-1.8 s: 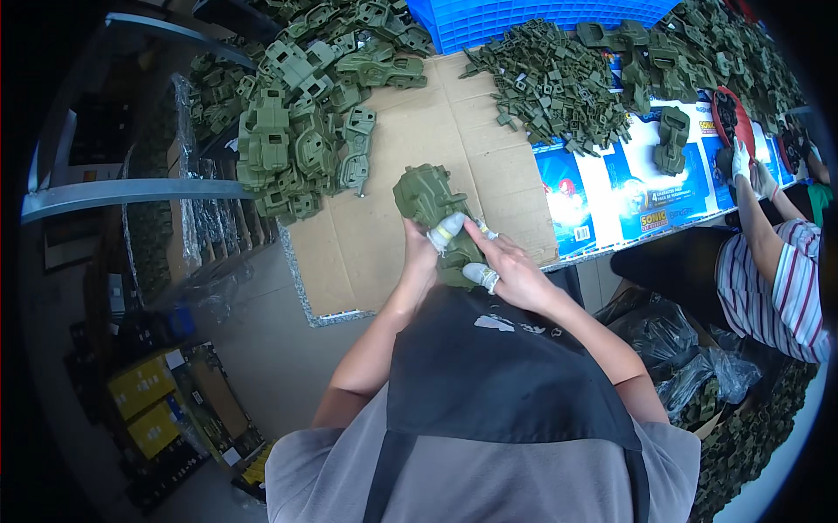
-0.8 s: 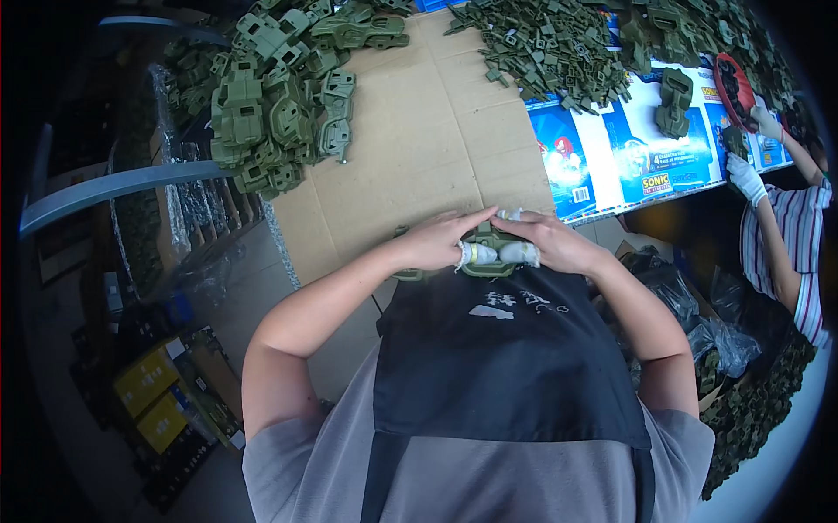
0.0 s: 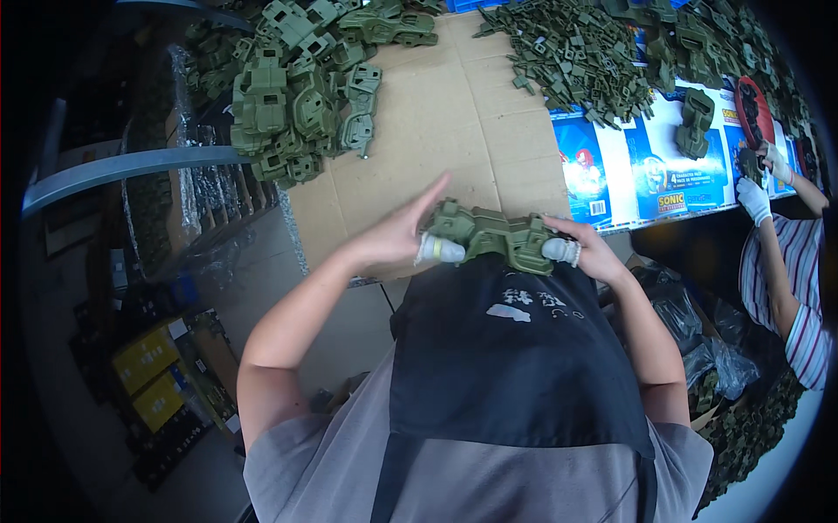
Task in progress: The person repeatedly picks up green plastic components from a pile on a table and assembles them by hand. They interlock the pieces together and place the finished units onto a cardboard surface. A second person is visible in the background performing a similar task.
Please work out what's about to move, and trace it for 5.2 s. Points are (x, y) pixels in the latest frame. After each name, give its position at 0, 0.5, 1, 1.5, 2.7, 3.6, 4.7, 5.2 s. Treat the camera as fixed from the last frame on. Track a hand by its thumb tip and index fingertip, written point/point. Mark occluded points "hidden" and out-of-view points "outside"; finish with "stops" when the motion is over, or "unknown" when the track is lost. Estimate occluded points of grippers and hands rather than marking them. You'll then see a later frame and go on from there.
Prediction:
green plastic toy vehicle assembly: (490, 235) (487, 246) (499, 250) (503, 235) (656, 161) (667, 146) stops
green plastic vehicle body shell: hidden hidden hidden hidden hidden (492, 174) (439, 202) (466, 233)
small green plastic insert: hidden hidden hidden hidden hidden hidden (556, 129) (505, 204)
left hand: (461, 248)/(464, 185) (464, 266)/(470, 216) (477, 261)/(488, 217) (489, 240)/(487, 185) (410, 123)/(345, 77) (488, 250)/(445, 181) (436, 174)/(439, 161) (484, 215)/(491, 202)
right hand: (544, 253)/(537, 221) (489, 256)/(468, 205) (510, 248)/(478, 193) (510, 221)/(492, 171) (664, 204)/(681, 194) (501, 197)/(518, 175) (568, 145)/(555, 123) (536, 218)/(519, 200)

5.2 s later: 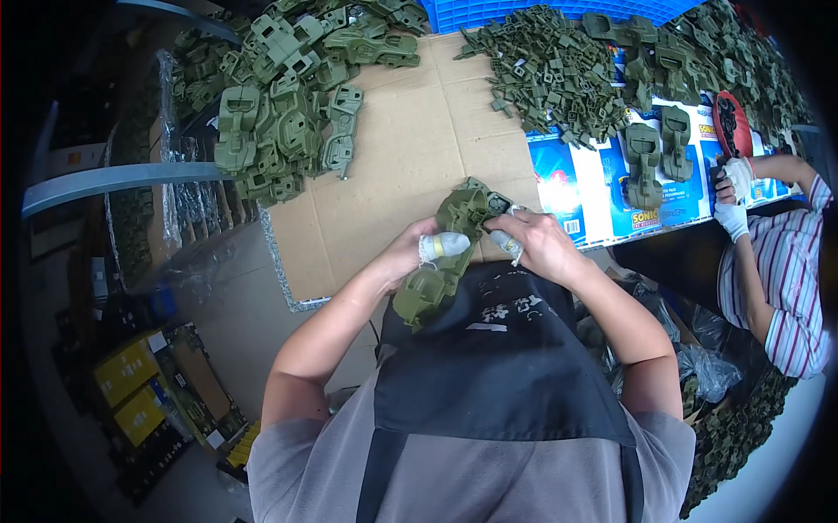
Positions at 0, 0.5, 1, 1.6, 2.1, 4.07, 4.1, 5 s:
green plastic vehicle body shell: (443, 256) (445, 264) (413, 216) (444, 241) (451, 253) (472, 278) (471, 279) (477, 271)
green plastic vehicle chassis: (496, 204) (496, 204) (496, 204) (496, 204) (496, 204) (470, 270) (469, 271) (477, 259)
small green plastic insert: hidden hidden (547, 122) (467, 270) (463, 284) hidden hidden hidden
left hand: (460, 239)/(467, 225) (466, 275)/(473, 237) (405, 187)/(417, 184) (445, 213)/(457, 205) (455, 222)/(465, 220) (461, 287)/(485, 242) (462, 288)/(485, 243) (458, 273)/(471, 210)
right hand: (510, 241)/(494, 224) (511, 249)/(487, 233) (545, 131)/(545, 123) (504, 282)/(480, 272) (499, 296)/(469, 289) (507, 281)/(490, 245) stops

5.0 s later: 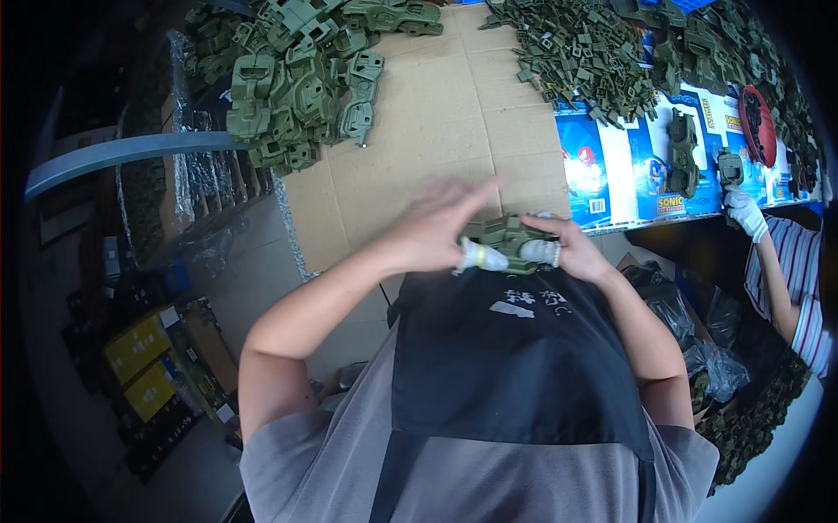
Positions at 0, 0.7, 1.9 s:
green plastic vehicle body shell: (500, 245) (494, 242) (524, 237)
green plastic vehicle chassis: (500, 233) (494, 234) (521, 248)
left hand: (481, 246)/(496, 180) (460, 253)/(474, 199) (484, 256)/(481, 203)
right hand: (527, 253)/(520, 219) (494, 243)/(465, 189) (561, 267)/(569, 219)

